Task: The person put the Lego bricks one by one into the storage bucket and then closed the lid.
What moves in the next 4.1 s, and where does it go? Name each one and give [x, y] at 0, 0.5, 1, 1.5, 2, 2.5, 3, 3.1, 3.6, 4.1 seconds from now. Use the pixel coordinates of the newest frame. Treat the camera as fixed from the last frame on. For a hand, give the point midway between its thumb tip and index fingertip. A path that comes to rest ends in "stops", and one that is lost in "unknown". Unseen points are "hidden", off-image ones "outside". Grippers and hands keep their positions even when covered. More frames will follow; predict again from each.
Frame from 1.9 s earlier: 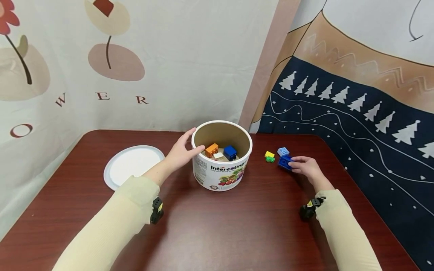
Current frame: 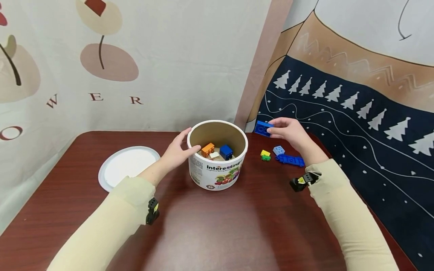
dark blue rectangular brick: [263, 129] [245, 127] [227, 133] [221, 143] hidden hidden hidden hidden hidden hidden
right hand: [263, 127] [243, 125] [226, 130] [223, 130] [258, 125] [287, 142] [292, 155] [291, 157] [290, 165] [288, 161]

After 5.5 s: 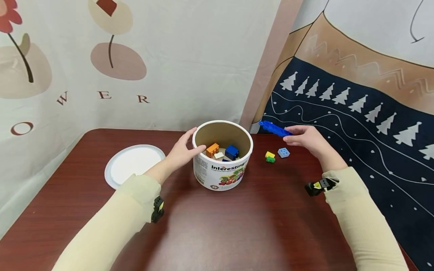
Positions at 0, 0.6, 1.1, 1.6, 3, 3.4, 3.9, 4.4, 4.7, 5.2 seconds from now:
long dark blue brick: [276, 129] [251, 125] [234, 131] [219, 154] stops
light blue square brick: [283, 152] [283, 152] [283, 152] [283, 152] [283, 152] [283, 152] [284, 152] [283, 147] [281, 143] [277, 132]
right hand: [278, 133] [255, 128] [239, 133] [235, 130] [283, 149] [281, 151] [281, 153] [280, 145] [278, 141] [273, 130]

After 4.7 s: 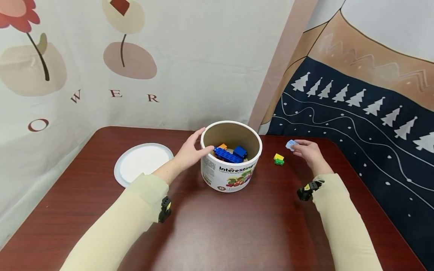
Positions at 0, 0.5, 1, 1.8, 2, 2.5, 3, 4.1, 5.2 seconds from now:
light blue square brick: [291, 145] [288, 134] [271, 127] [238, 141] [229, 160] stops
small green brick: [279, 163] [279, 163] [279, 163] [279, 163] [279, 163] [279, 163] [279, 163] [278, 161] [278, 137]
right hand: [288, 143] [283, 131] [266, 125] [238, 132] [242, 128] [277, 136] [279, 158] [275, 162] [277, 136]

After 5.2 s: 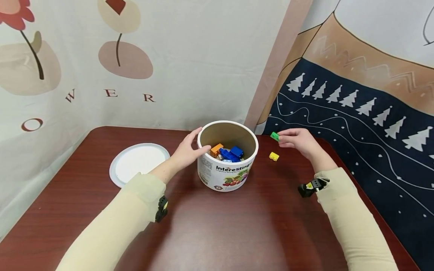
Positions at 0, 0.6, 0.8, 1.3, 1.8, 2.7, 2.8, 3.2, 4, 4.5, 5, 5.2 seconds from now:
small green brick: [275, 136] [258, 127] [251, 128] hidden hidden hidden hidden hidden hidden hidden hidden hidden
small yellow brick: [274, 157] [274, 157] [274, 157] [274, 157] [274, 157] [272, 155] [273, 155] [276, 152] [273, 135] [269, 129] [260, 127] [254, 128]
right hand: [273, 136] [255, 127] [247, 128] [241, 129] [264, 132] [268, 157] [269, 157] [273, 153] [270, 135] [265, 129] [256, 127] [250, 128]

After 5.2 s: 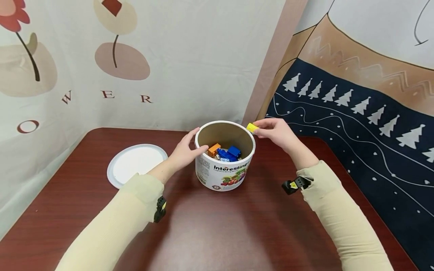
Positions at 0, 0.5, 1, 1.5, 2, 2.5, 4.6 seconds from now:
small yellow brick: [252, 128] [243, 132] hidden hidden hidden hidden hidden
round white bucket lid: [137, 166] [137, 166] [137, 166] [137, 166] [137, 166] [137, 166] [125, 152]
left hand: [197, 137] [196, 137] [196, 138] [178, 129] [138, 129] [111, 139] unknown
right hand: [248, 128] [240, 132] [241, 131] [226, 123] [178, 113] [152, 127] [152, 145]

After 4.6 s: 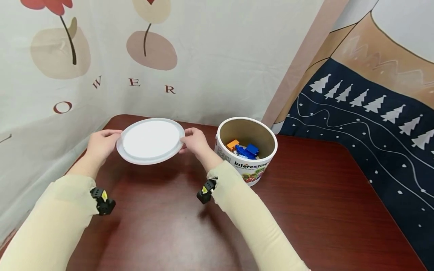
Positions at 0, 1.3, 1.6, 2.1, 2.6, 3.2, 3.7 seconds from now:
round white bucket lid: [151, 141] [184, 117] [199, 118] [225, 118] [245, 120] [262, 112] [264, 98]
right hand: [175, 136] [210, 110] [224, 111] [248, 114] [269, 114] [282, 113] [288, 100]

